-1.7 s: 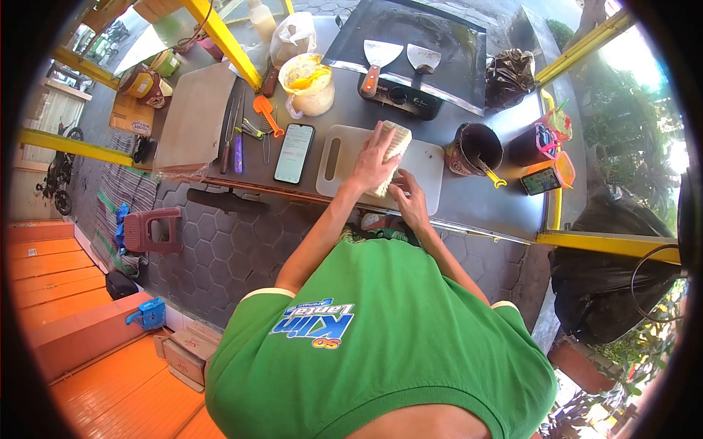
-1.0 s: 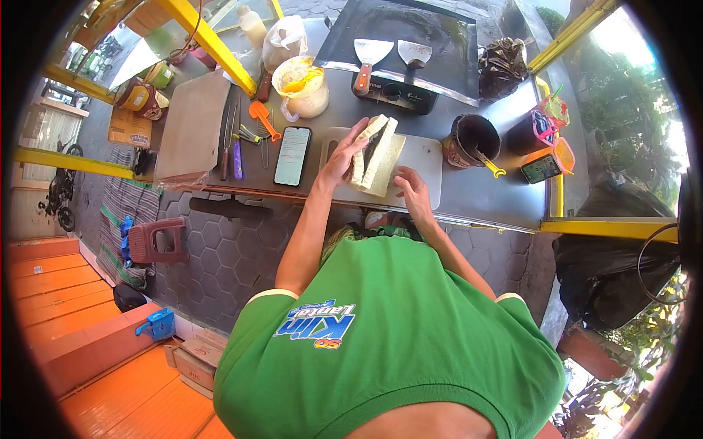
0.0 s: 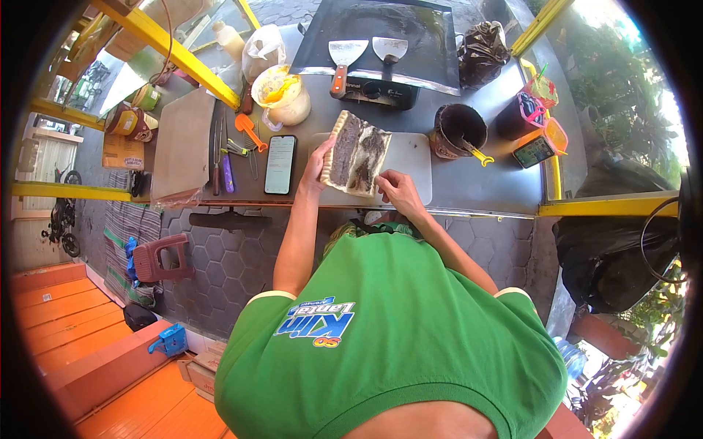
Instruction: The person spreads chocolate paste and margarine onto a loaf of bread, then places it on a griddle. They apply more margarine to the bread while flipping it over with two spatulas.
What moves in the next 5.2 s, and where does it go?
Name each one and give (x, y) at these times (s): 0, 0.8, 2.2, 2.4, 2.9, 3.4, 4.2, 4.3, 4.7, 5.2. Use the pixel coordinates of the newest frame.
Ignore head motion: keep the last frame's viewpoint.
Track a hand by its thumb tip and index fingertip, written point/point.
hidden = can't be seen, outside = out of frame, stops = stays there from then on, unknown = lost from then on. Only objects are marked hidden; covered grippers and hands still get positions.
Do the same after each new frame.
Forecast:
sliced white bread loaf: (356, 155) (356, 157) (359, 157) (357, 158) (356, 158) (354, 158) (354, 158) (354, 157) (379, 148) (334, 162)
chocolate-coated yellow spatula: (473, 151) (473, 151) (468, 143) (414, 180) (413, 199) (413, 201) (422, 159) (447, 150) (477, 146) (477, 146)
left hand: (334, 138)/(348, 129) (324, 139)/(342, 137) (329, 140)/(343, 136) (329, 139)/(344, 137) (326, 140)/(342, 138) (324, 140)/(341, 138) (325, 139)/(342, 137) (330, 137)/(345, 135) (389, 168)/(373, 129) (292, 144)/(299, 140)
right hand: (377, 178)/(376, 184) (401, 181)/(393, 184) (495, 166)/(491, 177) (442, 187)/(442, 198) (434, 204)/(440, 212) (432, 211)/(436, 220) (444, 171)/(445, 181) (468, 170)/(464, 181) (496, 132)/(502, 129) (353, 127)/(344, 124)

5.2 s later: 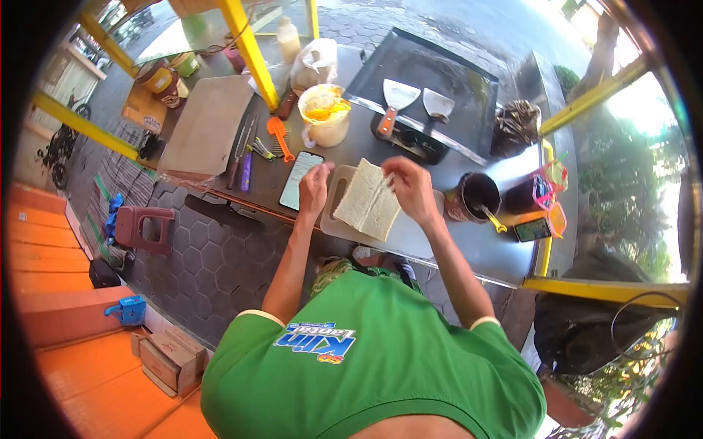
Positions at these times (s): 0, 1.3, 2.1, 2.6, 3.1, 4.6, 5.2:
yellow plastic margarine spatula: (328, 109) (333, 102) (383, 197) (388, 177) (379, 196) (372, 221) (387, 181)
left hand: (324, 167)/(330, 164) (322, 139)/(306, 123) (335, 219)/(333, 210) (334, 217)/(333, 210) (333, 215)/(334, 208) (339, 228)/(336, 210) (344, 226)/(336, 210)
right hand: (393, 173)/(385, 167) (348, 102)/(354, 119) (399, 217)/(393, 207) (404, 203)/(401, 193) (399, 212)/(396, 206) (395, 235)/(389, 228) (405, 195)/(402, 191)

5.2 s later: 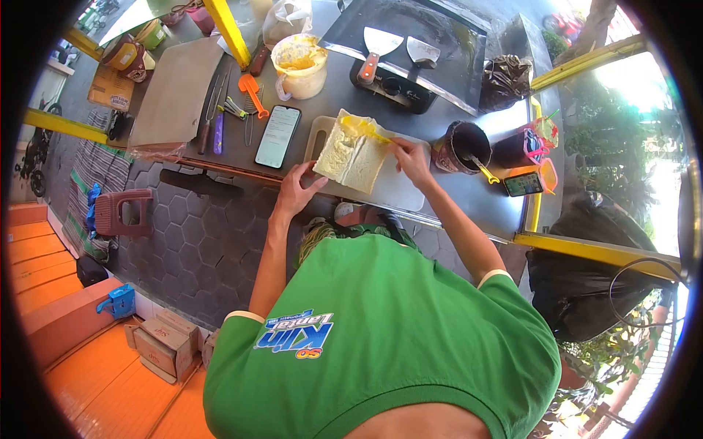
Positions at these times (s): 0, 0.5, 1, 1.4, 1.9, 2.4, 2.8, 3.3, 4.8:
yellow plastic margarine spatula: (369, 132) (375, 144) (396, 168) (391, 156) (380, 173) (380, 191) (372, 189) (371, 191) (300, 50)
left hand: (326, 180)/(316, 164) (332, 182)/(316, 160) (340, 183)/(316, 160) (340, 185)/(315, 162) (340, 185)/(317, 163) (339, 183)/(317, 161) (339, 183)/(317, 163) (339, 182)/(317, 162) (326, 130)/(318, 135)
right hand: (390, 145)/(386, 141) (399, 160)/(395, 152) (413, 186)/(409, 173) (411, 177)/(407, 168) (403, 200)/(398, 188) (402, 207)/(393, 211) (399, 203)/(391, 209) (398, 214)/(393, 204) (367, 92)/(366, 82)

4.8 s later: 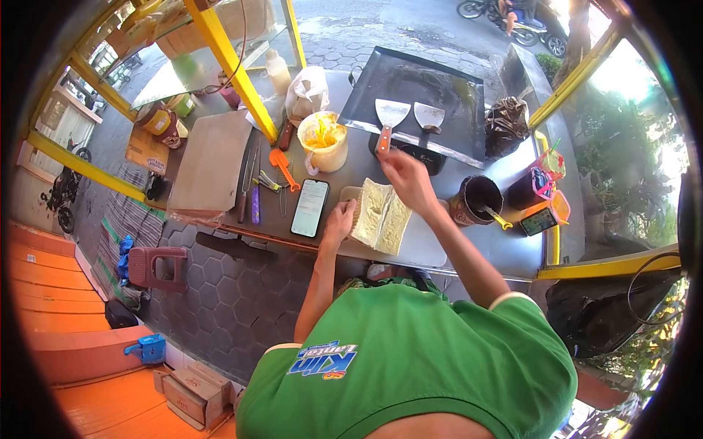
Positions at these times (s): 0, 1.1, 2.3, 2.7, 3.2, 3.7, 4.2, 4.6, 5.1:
sliced white bread loaf: (381, 216) (382, 217) (400, 197) (401, 184) (408, 65) (420, 84) stops
metal scraper with dark brown handle: (427, 124) (427, 124) (444, 172) (453, 160) (505, 199) (495, 186) (460, 145) stops
left hand: (353, 200)/(346, 205) (339, 221)/(361, 206) (361, 177)/(388, 164) (365, 159)/(394, 149) (419, 57)/(419, 46) (438, 86)/(430, 70) (455, 90)/(452, 88) (400, 184)/(407, 183) (314, 167)/(300, 161)
right hand: (384, 167)/(383, 157) (428, 132)/(439, 130) (477, 212)/(473, 204) (484, 201)/(483, 190) (526, 235)/(529, 225) (511, 213)/(514, 206) (474, 149)/(473, 146) (485, 180)/(486, 172) (314, 123)/(322, 112)

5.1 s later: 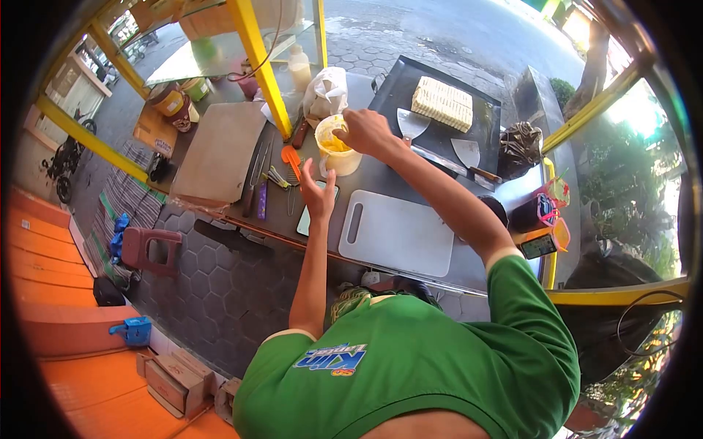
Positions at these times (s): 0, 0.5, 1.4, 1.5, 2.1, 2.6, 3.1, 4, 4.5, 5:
yellow plastic margarine spatula: (338, 136) (336, 141) (352, 121) (380, 121) (338, 148) (332, 149) (356, 128) (425, 108) (454, 111) (464, 119)
metal scraper with orange wooden handle: (410, 132) (410, 132) (410, 132) (410, 132) (410, 132) (410, 132) (410, 132) (407, 104) (403, 97) (411, 104)
left hand: (329, 170)/(315, 162) (341, 161)/(321, 151) (340, 164)/(323, 151) (325, 165)/(305, 155) (338, 166)/(319, 155) (339, 171)/(320, 158) (337, 174)/(325, 163) (411, 110)/(392, 116) (402, 104)/(387, 116) (410, 111)/(394, 124)
right hand: (336, 126)/(345, 116) (337, 141)/(342, 143) (373, 125)/(368, 135) (398, 130)/(392, 140) (338, 143)/(334, 145) (335, 145)/(334, 152) (382, 136)/(373, 138) (431, 127)/(431, 131) (463, 124)/(459, 124) (468, 129)/(462, 133)

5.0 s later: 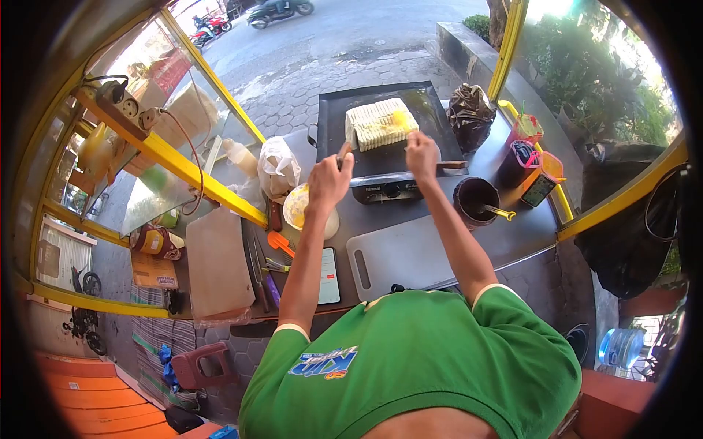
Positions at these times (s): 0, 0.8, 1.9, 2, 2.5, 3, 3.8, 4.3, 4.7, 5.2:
yellow plastic margarine spatula: (403, 124) (378, 139) (376, 128) (370, 146) (410, 129) (406, 130) (375, 144) (406, 132) (392, 143) (370, 140)
metal scraper with orange wooden handle: (348, 144) (349, 142) (337, 147) (340, 146) (341, 144) (342, 145) (342, 147) (342, 146) (341, 148) (337, 160)
left hand: (349, 154)/(343, 172) (349, 151)/(343, 169) (328, 155)/(332, 173) (332, 153)/(336, 170) (338, 153)/(337, 174) (342, 156)/(336, 174) (343, 158)/(337, 175) (343, 160)/(337, 176) (340, 160)/(335, 178) (331, 168)/(335, 190)
right hand: (411, 133)/(408, 139) (392, 147)/(390, 147) (388, 139)/(386, 135) (377, 150)/(377, 147) (406, 138)/(406, 139) (418, 135)/(418, 140) (395, 150)/(393, 154) (414, 145)/(415, 145) (410, 150)/(411, 154) (388, 149)/(386, 148)

